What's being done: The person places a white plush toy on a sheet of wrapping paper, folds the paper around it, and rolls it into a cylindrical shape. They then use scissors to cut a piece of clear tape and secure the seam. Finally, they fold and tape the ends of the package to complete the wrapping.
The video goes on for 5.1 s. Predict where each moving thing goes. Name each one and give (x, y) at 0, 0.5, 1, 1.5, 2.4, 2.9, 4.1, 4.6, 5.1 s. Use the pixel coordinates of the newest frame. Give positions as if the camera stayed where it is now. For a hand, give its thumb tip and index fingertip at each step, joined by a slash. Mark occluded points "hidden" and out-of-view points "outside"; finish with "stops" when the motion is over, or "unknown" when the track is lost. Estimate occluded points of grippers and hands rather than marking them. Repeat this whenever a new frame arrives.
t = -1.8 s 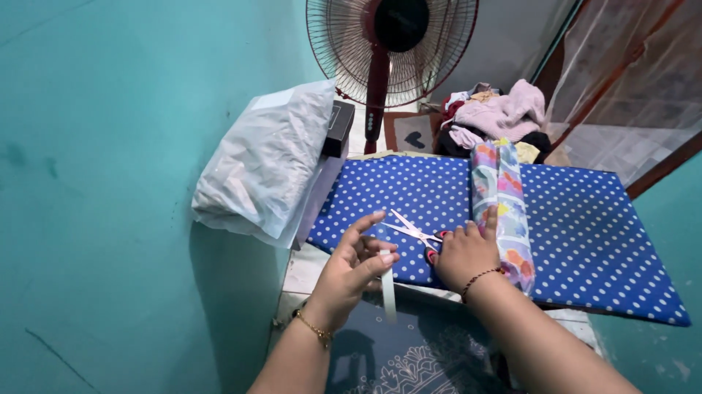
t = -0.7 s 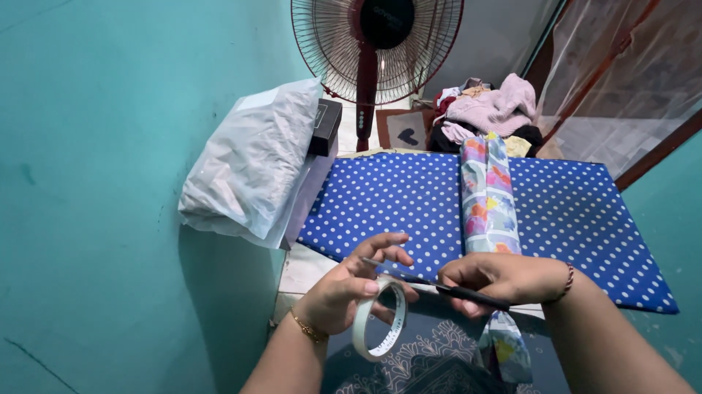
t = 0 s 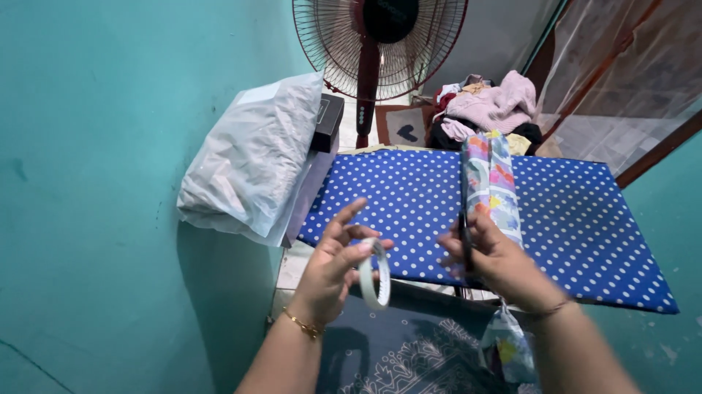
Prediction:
red and black handled scissors: (465, 232) (431, 229) (444, 251) (439, 296) (414, 208) stops
roll of clear tape: (374, 274) (413, 278) (381, 299) (369, 333) (328, 244) stops
package in colorful wrapping paper: (494, 219) (494, 219) (494, 219) (494, 219) (494, 219) (494, 219) (502, 233) stops
left hand: (366, 247)/(361, 202) (411, 280)/(390, 210) (386, 283)/(372, 202) (374, 314)/(408, 225) (351, 243)/(359, 189) (411, 276)/(419, 225) (501, 310)/(497, 308) (499, 305)/(503, 312) (510, 308)/(510, 314)
right hand: (449, 249)/(448, 235) (425, 266)/(441, 234) (444, 270)/(434, 267) (469, 324)/(468, 312) (408, 233)/(435, 219) (435, 233)/(433, 200) (523, 311)/(529, 314) (530, 309)/(535, 312) (529, 312)/(535, 314)

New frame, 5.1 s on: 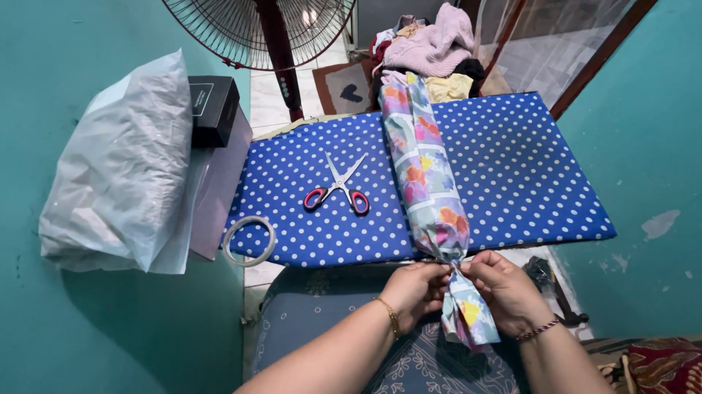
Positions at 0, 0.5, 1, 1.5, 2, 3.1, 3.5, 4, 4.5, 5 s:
package in colorful wrapping paper: (430, 189) (428, 187) (424, 188) (429, 189) (427, 191) (427, 192) (425, 188) (432, 191) (423, 164) (435, 192)
left hand: (447, 266)/(448, 272) (451, 266)/(454, 271) (448, 257)/(452, 265) (446, 260)/(446, 267) (437, 260)/(444, 271) (430, 269)/(428, 272) (426, 267)/(403, 263) (367, 219)/(367, 217) (379, 150)/(377, 111) (424, 230)/(442, 167)
right hand: (469, 265)/(475, 265) (464, 263)/(470, 263) (468, 259)/(463, 264) (451, 268)/(444, 273) (464, 266)/(453, 273) (441, 276)/(445, 272) (466, 258)/(455, 263) (448, 249)/(453, 204) (510, 177)/(534, 160) (530, 252)/(529, 235)

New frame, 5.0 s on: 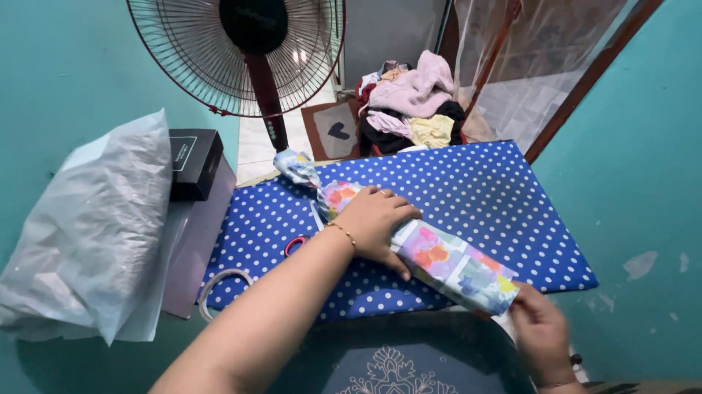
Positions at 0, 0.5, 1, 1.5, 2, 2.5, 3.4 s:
package in colorful wrapping paper: (415, 241) (406, 246) (406, 249) (396, 248) (404, 247) (391, 249) (391, 248)
left hand: (403, 282)/(420, 217) (388, 291)/(418, 227) (390, 294)/(422, 231) (392, 298)/(420, 239) (412, 269)/(418, 233) (419, 256)/(414, 247) (399, 308)/(382, 288)
right hand: (511, 300)/(508, 282) (474, 330)/(458, 296) (435, 319)/(426, 288) (418, 309)/(405, 280) (504, 320)/(506, 299) (425, 273)/(434, 274) (406, 298)/(424, 287)

